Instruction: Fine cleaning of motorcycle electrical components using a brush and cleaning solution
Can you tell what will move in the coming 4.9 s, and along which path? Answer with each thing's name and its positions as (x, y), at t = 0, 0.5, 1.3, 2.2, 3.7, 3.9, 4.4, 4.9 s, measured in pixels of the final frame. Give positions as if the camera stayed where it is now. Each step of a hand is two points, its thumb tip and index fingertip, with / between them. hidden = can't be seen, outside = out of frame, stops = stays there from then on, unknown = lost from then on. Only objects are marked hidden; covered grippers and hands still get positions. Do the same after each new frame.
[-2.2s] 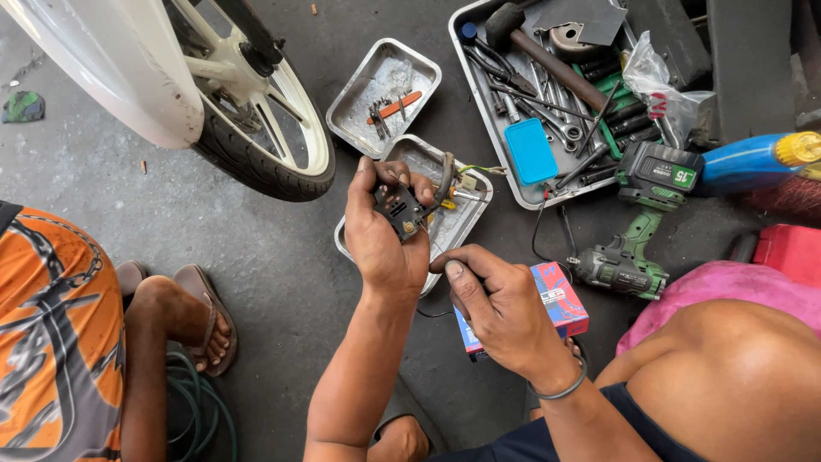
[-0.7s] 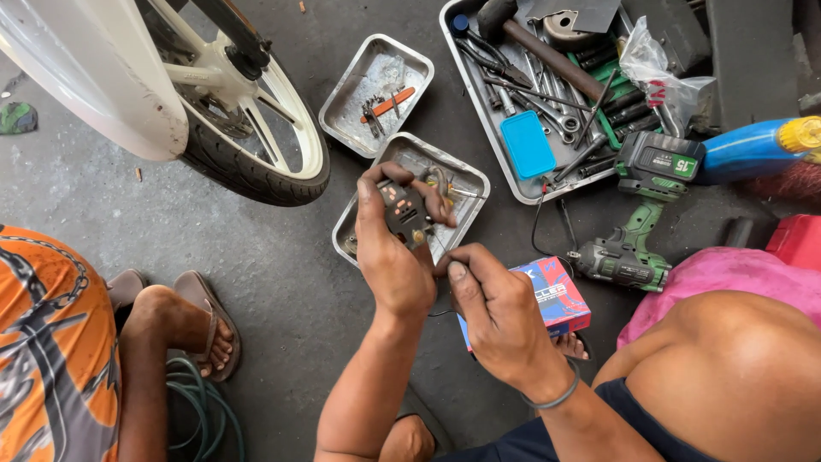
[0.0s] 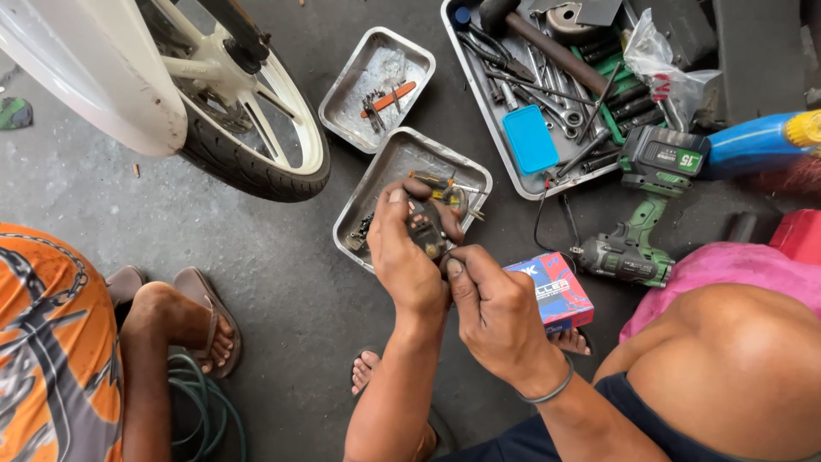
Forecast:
black electrical switch with cable and connector: (425, 228) (403, 221) (416, 219) (426, 230) (427, 216) stops
needle-tipped test probe with black wire: (449, 264) (446, 268) (454, 264) (460, 259) stops
left hand: (391, 198)/(425, 192) (368, 199)/(392, 188) (377, 187)/(410, 185) (384, 195)/(417, 191) (383, 182)/(416, 178) (386, 181)/(419, 177) (381, 180)/(411, 176) (380, 186)/(413, 183)
right hand: (455, 269)/(446, 264) (455, 269)/(451, 269) (465, 251)/(459, 293) (465, 251)/(471, 304) (467, 245)/(474, 296) stops

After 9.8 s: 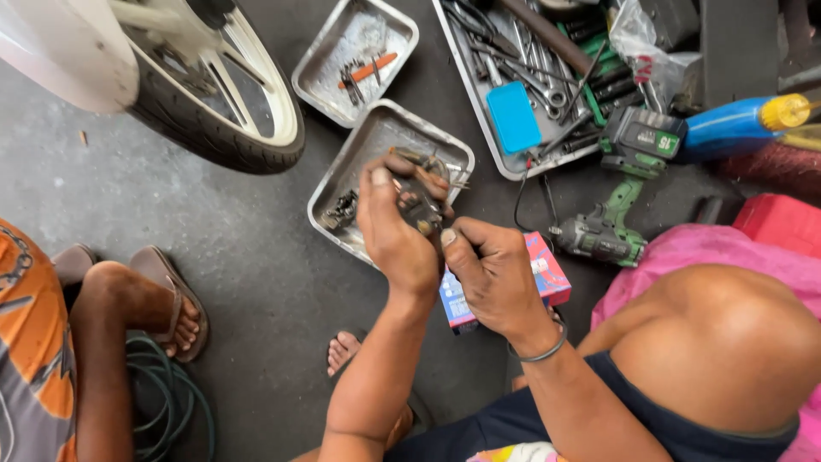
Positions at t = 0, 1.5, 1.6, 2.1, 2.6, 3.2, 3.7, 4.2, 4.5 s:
left hand: (375, 171)/(407, 169) (358, 161)/(396, 158) (386, 171)/(421, 169) (382, 174)/(414, 175) (362, 162)/(399, 157) (381, 166)/(412, 161) (382, 160)/(417, 147) (374, 144)/(405, 156) (368, 149)/(403, 160)
right hand: (447, 230)/(460, 276) (448, 238)/(469, 284) (451, 228)/(466, 276) (447, 226)/(456, 277) (442, 231)/(457, 278) (451, 220)/(458, 267) (452, 216)/(457, 253) (443, 234)/(451, 274) (450, 234)/(456, 275)

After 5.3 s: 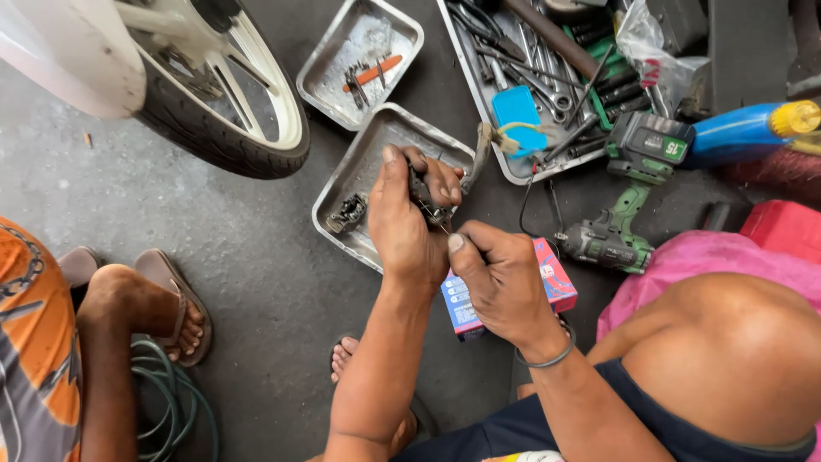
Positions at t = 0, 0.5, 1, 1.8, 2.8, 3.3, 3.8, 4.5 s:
black electrical switch with cable and connector: (427, 198) (430, 195) (422, 191) (427, 196) (422, 196) (420, 196) (415, 193) (363, 210)
needle-tipped test probe with black wire: (452, 236) (449, 233) (449, 233) (451, 236) (442, 229) (438, 226) (432, 230) (444, 259)
left hand: (381, 153)/(420, 168) (383, 150)/(421, 168) (376, 149)/(412, 160) (383, 157)/(420, 170) (375, 157)/(414, 169) (374, 156)/(416, 168) (368, 154)/(405, 163) (343, 177)/(338, 187)
right hand: (457, 233)/(463, 277) (452, 232)/(464, 278) (454, 232)/(463, 277) (455, 236)/(466, 278) (446, 226)/(464, 269) (441, 223)/(454, 266) (436, 228)/(459, 271) (450, 261)/(459, 284)

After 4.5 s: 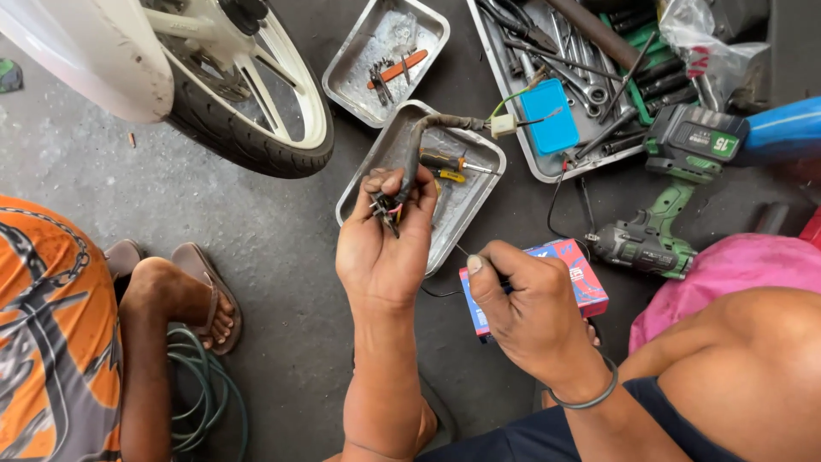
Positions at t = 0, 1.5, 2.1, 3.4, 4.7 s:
black electrical switch with cable and connector: (387, 209) (356, 176) (349, 173) (347, 319) (319, 321)
needle-tipped test probe with black wire: (472, 257) (430, 213) stops
blue-handled utility knife: hidden hidden (489, 249) (651, 188) (619, 186)
left hand: (368, 176)/(363, 186) (329, 146)/(339, 155) (312, 149)/(323, 138) (342, 279)/(356, 287) (316, 290)/(326, 285)
right hand: (474, 266)/(484, 290) (484, 207)/(478, 229) (487, 198)/(478, 219) (694, 157)/(674, 185) (651, 153)/(635, 181)

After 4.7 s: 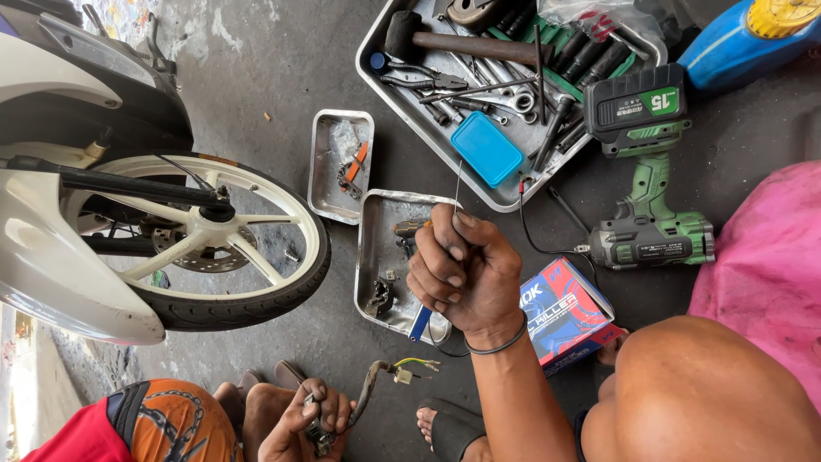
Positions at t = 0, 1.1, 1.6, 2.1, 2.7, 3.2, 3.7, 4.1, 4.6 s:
black electrical switch with cable and connector: (318, 427) (290, 307) (314, 308) (320, 308) (283, 326) (266, 336) (291, 314) (293, 307) (305, 300)
blue-handled utility knife: (436, 276) (359, 338) (340, 346) (343, 347) (336, 356) (351, 353) (356, 332) stops
left hand: (308, 404)/(321, 393) (253, 297)/(257, 294) (285, 297)/(283, 306) (290, 295)/(291, 304) (245, 327)/(255, 309) (243, 347)/(221, 298) (265, 320)/(259, 283) (266, 311)/(250, 277) (275, 303)/(259, 275)
right hand: (463, 220)/(467, 253) (338, 339)/(311, 318) (328, 346)/(306, 334) (327, 347)/(308, 329) (325, 357)/(300, 340) (340, 346)/(319, 336) (339, 321)/(328, 311) (339, 330)/(333, 321) (343, 324)/(331, 321)

